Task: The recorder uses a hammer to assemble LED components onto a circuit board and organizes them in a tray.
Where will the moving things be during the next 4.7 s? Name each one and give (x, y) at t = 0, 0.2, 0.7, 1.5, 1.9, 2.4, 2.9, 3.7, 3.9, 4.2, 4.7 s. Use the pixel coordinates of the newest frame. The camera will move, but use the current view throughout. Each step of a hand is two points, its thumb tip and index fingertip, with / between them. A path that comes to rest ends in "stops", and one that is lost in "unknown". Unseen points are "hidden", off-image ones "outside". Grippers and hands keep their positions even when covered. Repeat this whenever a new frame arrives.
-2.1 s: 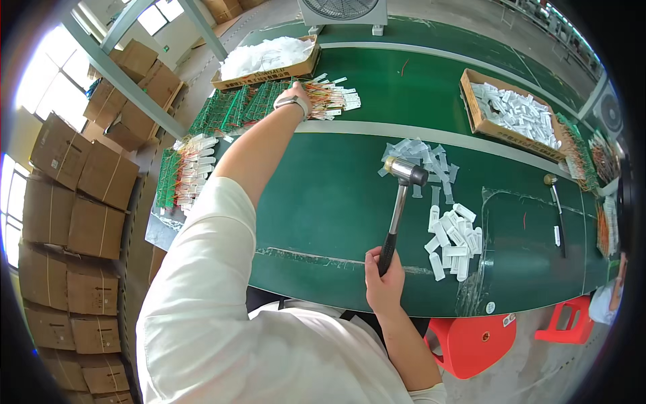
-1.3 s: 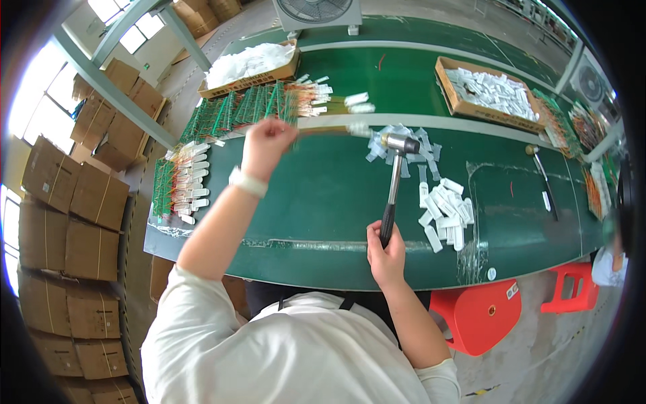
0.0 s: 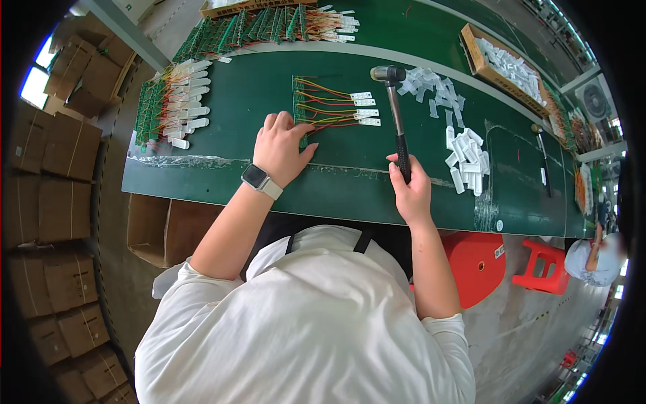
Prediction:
black-handled mallet hammer: (397, 119) (393, 123) (419, 144) (419, 151) stops
white plastic LED housing: hidden hidden hidden hidden hidden (459, 185) (472, 196) (380, 182) (364, 169) (364, 158) (362, 159)
left hand: (307, 145)/(306, 130) (310, 135)/(307, 128) (313, 126)/(307, 125) (323, 152)/(323, 147) (349, 146)/(349, 141) (325, 124)/(323, 123) (324, 132)/(321, 129) (327, 133)/(324, 131) (329, 130)/(326, 129) (330, 143)/(328, 138) (329, 154)/(330, 147)
right hand: (390, 164)/(389, 161) (388, 165)/(387, 162) (430, 177)/(440, 169) (364, 152)/(371, 150) (408, 150)/(413, 147) (458, 187)/(461, 177) (462, 188)/(466, 186) (382, 182)/(385, 180) (369, 165)/(374, 171) (373, 166)/(380, 158) (369, 171)/(367, 145)

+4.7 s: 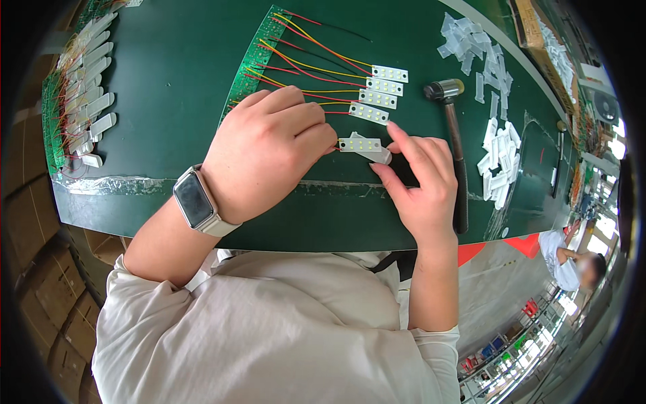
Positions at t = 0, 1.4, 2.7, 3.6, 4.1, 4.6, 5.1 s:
green circuit board with wired LED modules: (249, 69) (246, 72) (257, 65) (263, 51) (263, 50) (272, 45) (265, 44)
white plastic LED housing: (372, 153) (364, 151) (362, 146) (359, 145) (361, 144) stops
left hand: (320, 148)/(322, 141) (324, 159)/(331, 149) (323, 148)/(337, 128) (325, 157)/(348, 119) (324, 155)/(342, 122) (329, 156)/(342, 118) (312, 158)/(333, 115)
right hand: (379, 165)/(383, 133) (374, 163)/(365, 150) (373, 157)/(360, 146) (367, 155)/(364, 143) (368, 153)/(368, 140) (375, 162)/(376, 147) (489, 162)/(498, 149)

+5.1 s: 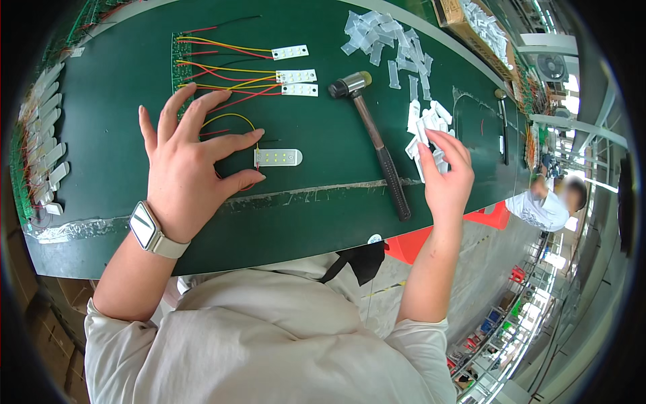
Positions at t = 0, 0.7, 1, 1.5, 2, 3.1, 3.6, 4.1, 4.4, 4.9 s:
black-handled mallet hammer: (376, 141) (376, 141) (376, 141) (376, 141) (376, 141) (376, 141) (376, 141) (376, 141) (376, 141) (391, 170)
translucent plastic cover: hidden hidden (402, 90) (407, 95) (409, 88) (339, 162) (280, 157) (281, 156) stops
left hand: (240, 179)/(250, 135) (252, 174)/(260, 134) (254, 174)/(259, 134) unknown
right hand: (420, 145)/(428, 130) (401, 87)/(408, 64) (410, 93)/(406, 71) (402, 103)/(406, 83) (406, 92)/(403, 74) (337, 170)/(345, 154) (282, 169)/(284, 151) (282, 167)/(285, 149) (323, 156)/(339, 125) (387, 208)/(374, 203)

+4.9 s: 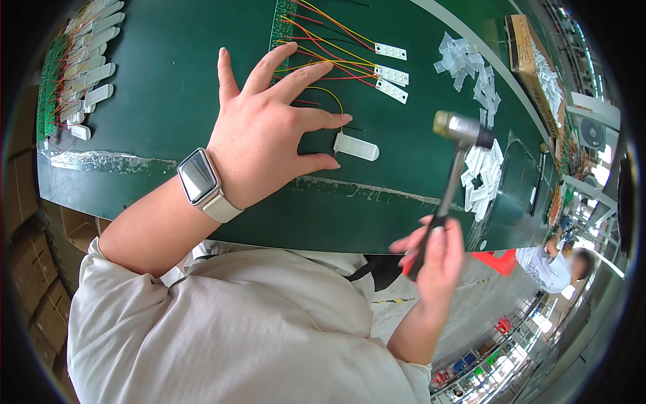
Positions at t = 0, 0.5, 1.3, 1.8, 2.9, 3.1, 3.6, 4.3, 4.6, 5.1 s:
black-handled mallet hammer: (449, 192) (367, 206) (448, 177) (450, 127) stops
green circuit board with wired LED modules: (281, 42) (283, 42) (280, 41) (280, 41) (287, 36) (286, 35) (283, 43) (291, 35) (287, 44) (285, 53)
white plastic LED housing: hidden hidden hidden (497, 185) (438, 151) (433, 150) (417, 157) (417, 157) (417, 157) (411, 150)
left hand: (316, 158)/(338, 120) (316, 159)/(338, 121) (322, 190)/(363, 139) (305, 208)/(354, 147) (306, 86)/(305, 80) (310, 97)/(311, 92) (306, 123)/(324, 103) (330, 116)/(353, 93) (331, 128)/(354, 118) (327, 124)/(366, 85)
right hand: (433, 226)/(422, 218) (372, 249)/(382, 231) (439, 215)/(457, 202) (475, 182)/(486, 174) (409, 141)/(421, 129) (405, 139)/(416, 129) (392, 112)/(407, 104) (415, 108)/(408, 99) (406, 126)/(407, 110) (425, 151)/(419, 127)

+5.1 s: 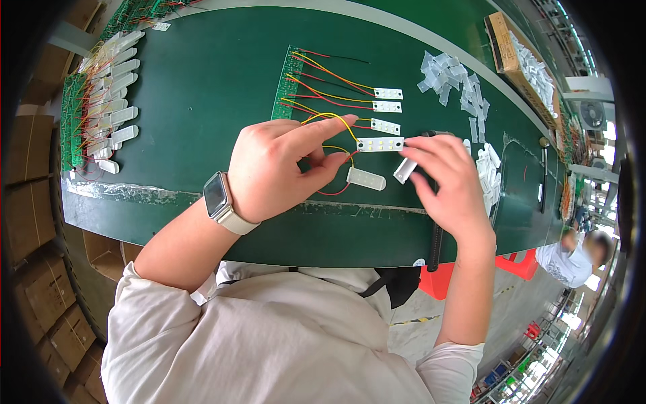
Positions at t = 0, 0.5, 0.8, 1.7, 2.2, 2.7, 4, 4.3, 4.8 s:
green circuit board with wired LED modules: (285, 98) (286, 98) (282, 95) (278, 95) (281, 92) (283, 83) (300, 65) stops
white plastic LED housing: (406, 169) (392, 143) (391, 142) (364, 142) (367, 144) (370, 144) (370, 128) stops
left hand: (327, 154)/(354, 117) (326, 149)/(343, 109) (319, 148)/(334, 107) (329, 145)/(333, 129) (332, 146)/(344, 132) (314, 138)/(327, 122) (344, 140)/(358, 107) (347, 141)/(359, 108) (349, 143)/(360, 107)
right hand: (418, 167)/(409, 146) (394, 146)/(398, 128) (404, 159)/(402, 126) (374, 152)/(367, 135) (376, 158)/(369, 143) (375, 155)/(365, 142) (375, 144)/(364, 126) stops

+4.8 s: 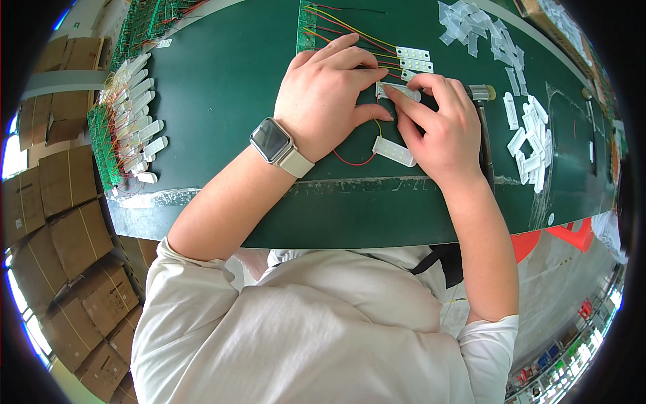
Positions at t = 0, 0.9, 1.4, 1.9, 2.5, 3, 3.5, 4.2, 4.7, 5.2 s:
green circuit board with wired LED modules: (306, 40) (296, 46) (293, 42) (301, 33) (290, 39) (289, 33) (303, 27) stops
translucent plastic cover: hidden hidden hidden hidden hidden hidden hidden hidden (467, 39) (450, 67)
left hand: (379, 112)/(381, 72) (359, 107)/(356, 105) (359, 106)/(363, 108) (348, 92)/(351, 79) (364, 102)/(371, 75) (364, 106)/(368, 73) (360, 106)/(365, 73) (366, 109)/(368, 75) (366, 109)/(370, 76) (376, 108)/(376, 74)
right hand: (404, 107)/(390, 91) (399, 108)/(388, 93) (395, 110)/(385, 94) (396, 109)/(386, 94) (399, 109)/(387, 92) (402, 108)/(385, 90) (395, 111)/(382, 97) (450, 21)/(467, 38) (462, 41)/(470, 43) (459, 77)/(461, 74)

